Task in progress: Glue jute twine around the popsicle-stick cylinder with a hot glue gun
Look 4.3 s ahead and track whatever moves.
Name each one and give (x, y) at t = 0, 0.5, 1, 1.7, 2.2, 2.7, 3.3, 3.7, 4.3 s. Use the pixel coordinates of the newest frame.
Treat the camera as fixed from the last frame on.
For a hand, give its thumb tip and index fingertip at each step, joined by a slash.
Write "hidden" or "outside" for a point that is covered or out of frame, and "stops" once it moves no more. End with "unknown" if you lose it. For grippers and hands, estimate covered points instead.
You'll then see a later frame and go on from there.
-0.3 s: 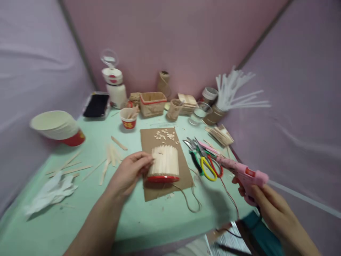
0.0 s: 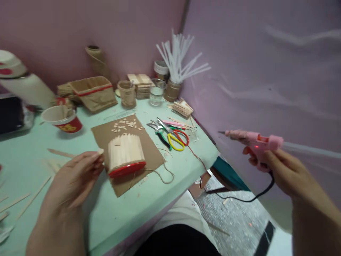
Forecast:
pink hot glue gun: (259, 145) (236, 136) (219, 129) (196, 142) stops
small leaf-shaped wood piece: (101, 151) (101, 150) (101, 150) (104, 156) (108, 154) (110, 154) (112, 153) stops
left hand: (102, 155)/(99, 156) (106, 155)/(101, 156) (104, 156)/(101, 156) (104, 155)/(104, 160) (107, 152)/(109, 158) (108, 153)/(111, 160) (110, 152)/(114, 158) (113, 151)/(118, 156) (112, 154)/(115, 160)

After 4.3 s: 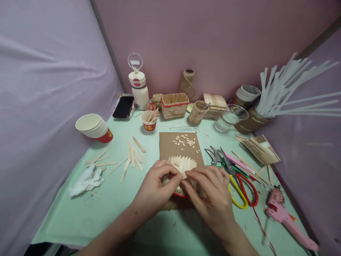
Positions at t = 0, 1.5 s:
left hand: (180, 174)/(181, 182) (187, 201)/(183, 159)
right hand: (186, 180)/(186, 176) (193, 178)/(189, 172)

